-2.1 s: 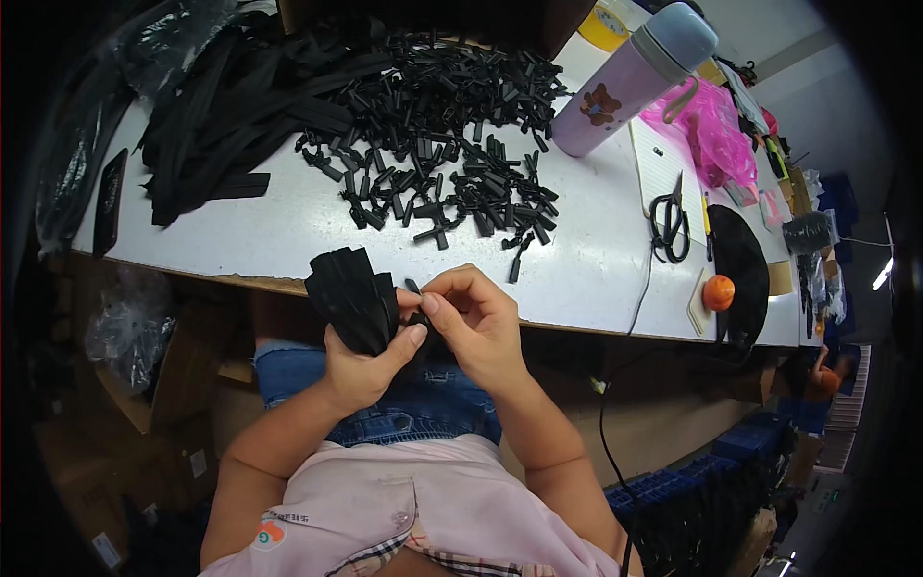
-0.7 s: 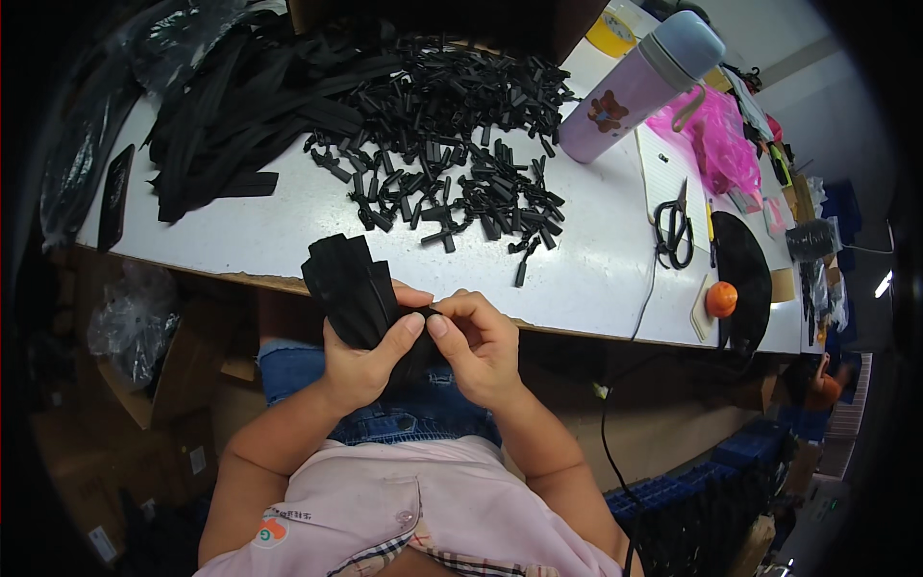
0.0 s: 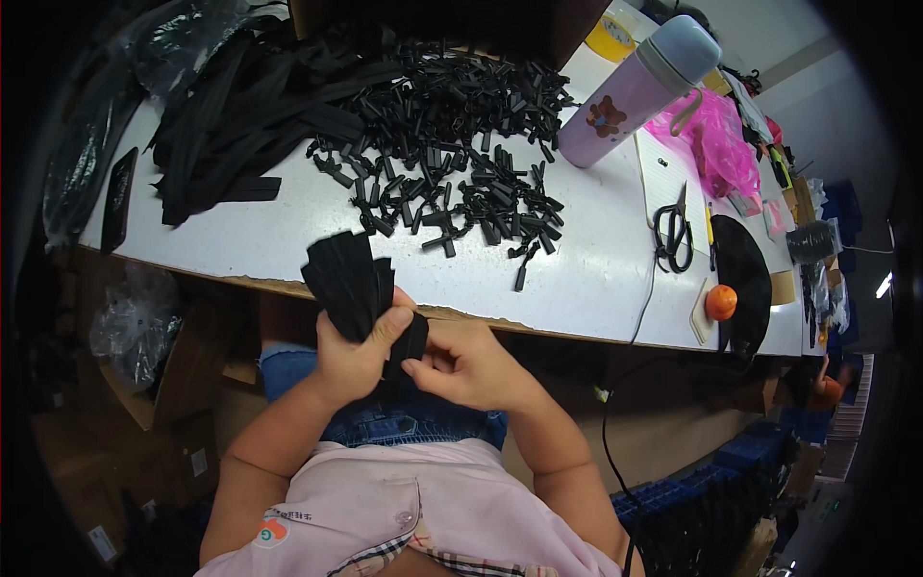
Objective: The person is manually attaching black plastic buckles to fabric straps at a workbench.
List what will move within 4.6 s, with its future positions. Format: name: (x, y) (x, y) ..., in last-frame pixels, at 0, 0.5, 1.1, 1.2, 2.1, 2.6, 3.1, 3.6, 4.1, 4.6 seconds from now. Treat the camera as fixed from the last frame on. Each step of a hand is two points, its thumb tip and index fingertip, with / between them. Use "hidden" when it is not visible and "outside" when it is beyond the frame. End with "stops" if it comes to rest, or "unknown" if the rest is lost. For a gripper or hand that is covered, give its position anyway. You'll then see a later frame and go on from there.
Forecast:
bundle of black fabric straps: (353, 291) (368, 288) (374, 288) (383, 290) (370, 299) (363, 296) (370, 294) (367, 288) stops
black plastic buckle with pull tab: hidden hidden hidden hidden (429, 297) (437, 295) (437, 316) (435, 314) hidden hidden
left hand: (407, 314)/(409, 305) (420, 336)/(420, 307) (417, 318)/(423, 313) (421, 316)/(427, 310) (427, 329)/(427, 311) (422, 322)/(422, 300) (424, 325)/(431, 308) (417, 324)/(423, 314) (411, 312)/(413, 313) (422, 334)/(415, 307)
right hand: (412, 368)/(414, 350) (435, 330)/(432, 323) (492, 270)/(496, 254) (511, 261)/(514, 243) (445, 327)/(446, 314) (438, 327)/(442, 316) (440, 327)/(441, 327) (437, 333)/(438, 326) (417, 343)/(423, 317) (435, 331)/(441, 319)

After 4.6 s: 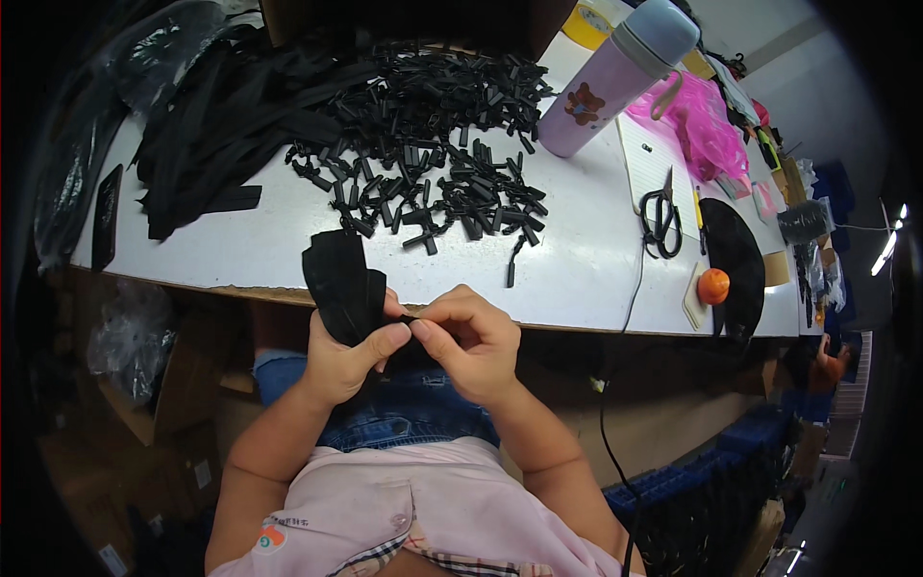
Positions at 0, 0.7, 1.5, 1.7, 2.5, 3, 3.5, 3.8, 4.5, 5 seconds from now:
bundle of black fabric straps: (346, 290) (354, 290) (332, 284) (338, 271) (361, 284) (356, 286) (347, 290) (342, 290) (355, 301) (353, 300)
black plastic buckle with pull tab: hidden hidden hidden hidden hidden (414, 291) (419, 290) (414, 292) (419, 318) hidden
left hand: (407, 333)/(400, 306) (411, 335)/(405, 317) (383, 311)/(391, 301) (370, 288)/(385, 282) (404, 311)/(407, 302) (410, 310)/(407, 300) (404, 316)/(403, 296) (400, 319)/(400, 299) (408, 327)/(410, 309) (405, 322)/(407, 316)
right hand: (421, 330)/(426, 317) (424, 331)/(427, 318) (440, 254)/(441, 233) (500, 241)/(496, 222) (484, 231)/(490, 224) (431, 298)/(434, 288) (423, 318)/(429, 304) (423, 320)/(425, 310) (424, 327)/(420, 330) (421, 337)/(427, 325)

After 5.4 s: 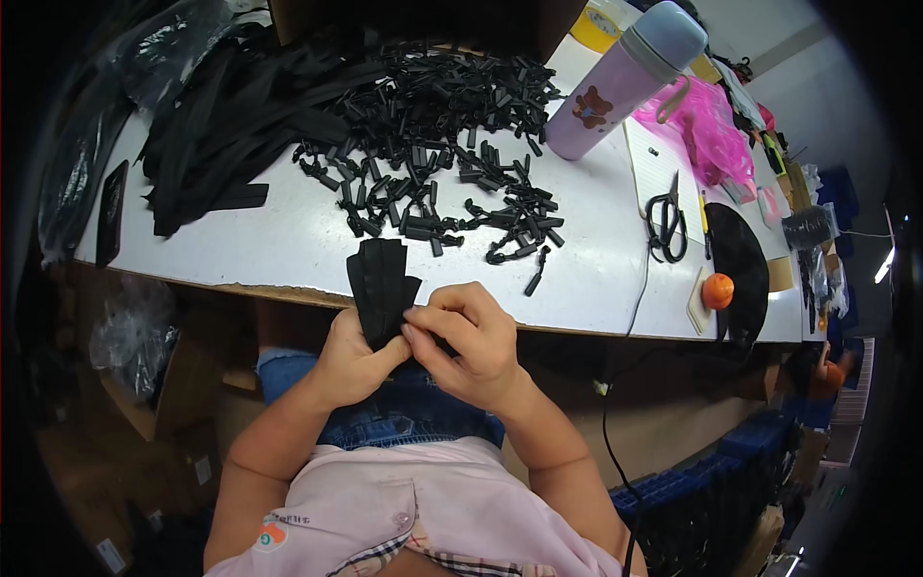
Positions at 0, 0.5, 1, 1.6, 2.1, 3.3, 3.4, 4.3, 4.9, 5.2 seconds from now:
bundle of black fabric straps: (382, 294) (365, 301) (367, 344) (375, 296) (360, 294) (366, 295) (369, 298) (392, 292) (366, 341) (381, 289)
black plastic buckle with pull tab: (498, 257) (498, 257) (498, 257) (437, 289) (432, 308) (430, 319) hidden hidden hidden hidden
black plastic buckle with pull tab: hidden hidden hidden (500, 243) (500, 243) (500, 243) (500, 243) (500, 243) (500, 243) (476, 253)
left hand: (416, 336)/(418, 324) (411, 335)/(414, 320) (425, 349)/(428, 328) (422, 322)/(423, 311) (416, 321)/(418, 300) (417, 323)/(425, 306) (413, 326)/(423, 312) (416, 335)/(421, 322) (421, 344)/(418, 333) (416, 312)/(422, 309)
right hand: (415, 329)/(417, 306) (427, 330)/(427, 329) (432, 334)/(431, 334) (456, 305)/(460, 296) (437, 324)/(442, 318) (431, 331)/(428, 327) (432, 332)/(428, 332) (412, 336)/(411, 317) (436, 326)/(430, 322) (499, 248)/(501, 241)

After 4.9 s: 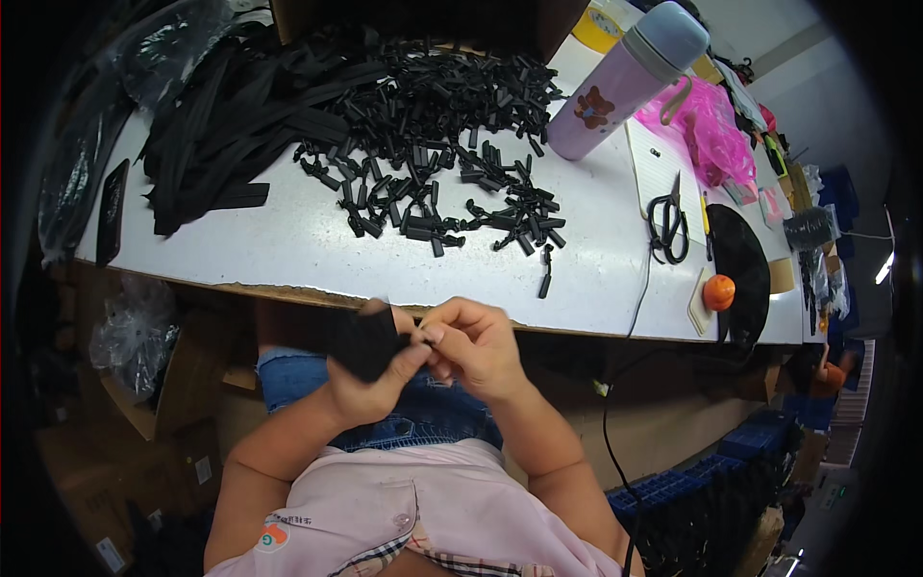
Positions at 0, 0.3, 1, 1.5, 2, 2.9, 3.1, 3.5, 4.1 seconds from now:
bundle of black fabric straps: (366, 340) (381, 289) (355, 289) (358, 287) (360, 292) (348, 281) (399, 288) (362, 292) (374, 290)
black plastic buckle with pull tab: (500, 244) (476, 253) (408, 281) (423, 298) (427, 292) hidden hidden hidden hidden
left hand: (421, 343)/(417, 332) (415, 312)/(422, 309) (412, 308)/(413, 293) (413, 316)/(419, 299) (414, 317)/(421, 303) (400, 309)/(403, 311) (414, 331)/(419, 319) (412, 336)/(409, 317) (409, 313)/(417, 308)
right hand: (435, 326)/(430, 321) (498, 248)/(500, 241) (430, 319)/(431, 298) (434, 321)/(435, 316) (428, 323)/(429, 321) (410, 356)/(414, 344) (408, 335)/(405, 312) (426, 330)/(423, 327) (471, 248)/(468, 233)

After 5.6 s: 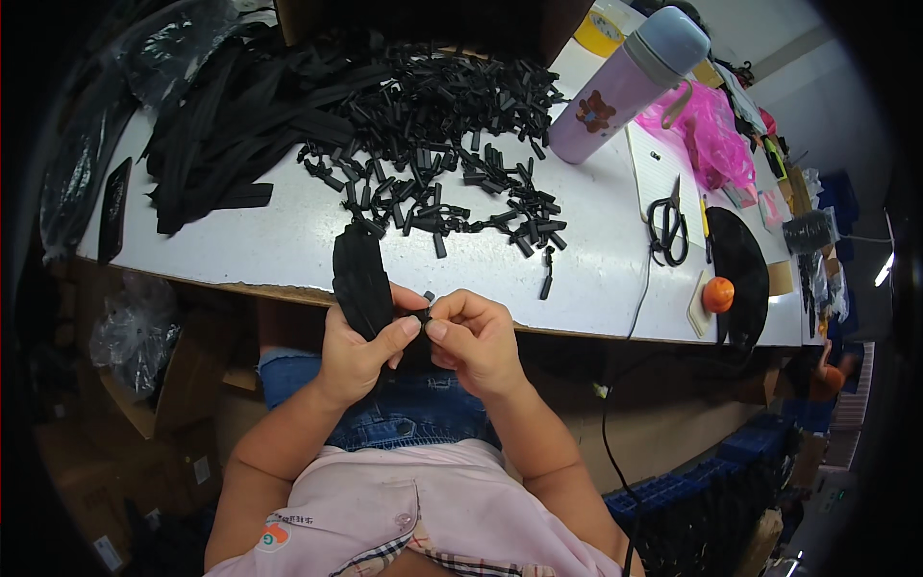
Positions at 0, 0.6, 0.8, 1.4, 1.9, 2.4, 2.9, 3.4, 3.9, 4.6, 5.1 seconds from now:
bundle of black fabric straps: (363, 288) (368, 291) (363, 294) (364, 297) (403, 292) (367, 296) (381, 344) (375, 292) (379, 293) (359, 297) (353, 294)
black plastic buckle with pull tab: (477, 226) (477, 226) (477, 226) (477, 226) (477, 226) (477, 226) (477, 226) (474, 238) (418, 288) (416, 284) (428, 306)
left hand: (414, 321)/(417, 304) (417, 321)/(424, 305) (415, 321)/(421, 305) (414, 322)/(413, 318) (426, 340)/(429, 324) (417, 332)/(411, 320) (426, 336)/(424, 327) (414, 313)/(419, 316) (424, 319)/(426, 320) (416, 310)/(415, 294) (414, 321)/(416, 303)
right hand: (433, 324)/(433, 322) (429, 322)/(436, 320) (427, 328)/(427, 327) (430, 334)/(432, 318) (419, 327)/(419, 300) (440, 325)/(440, 321) (434, 327)/(430, 326) (473, 240)/(477, 227) (443, 322)/(440, 308) (432, 319)/(430, 296) (435, 322)/(437, 315)

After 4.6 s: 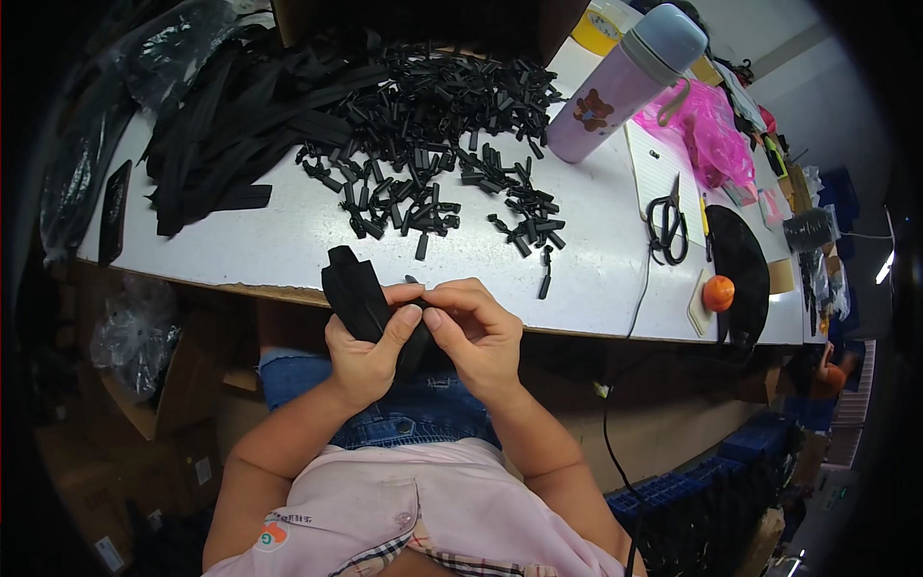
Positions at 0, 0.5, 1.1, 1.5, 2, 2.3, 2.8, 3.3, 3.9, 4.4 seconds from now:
bundle of black fabric straps: (358, 297) (351, 294) (355, 294) (356, 292) (362, 319) (365, 289) (357, 294) (364, 287) (361, 286) (370, 293)
black plastic buckle with pull tab: (414, 284) (426, 306) (431, 315) (427, 303) hidden hidden hidden hidden hidden hidden
left hand: (414, 310)/(413, 294) (412, 321)/(415, 303) (412, 322)/(420, 306) (410, 328)/(417, 319) (415, 336)/(411, 331) (398, 312)/(402, 318) (404, 330)/(407, 314) (395, 305)/(409, 302) (411, 309)/(412, 301) (415, 318)/(414, 309)
right hand: (430, 319)/(428, 296) (434, 322)/(435, 315) (428, 330)/(425, 326) (428, 338)/(430, 326) (423, 349)/(428, 339) (411, 354)/(416, 331) (425, 329)/(420, 325) (446, 256)/(448, 232) (443, 297)/(448, 286) (440, 315)/(433, 298)

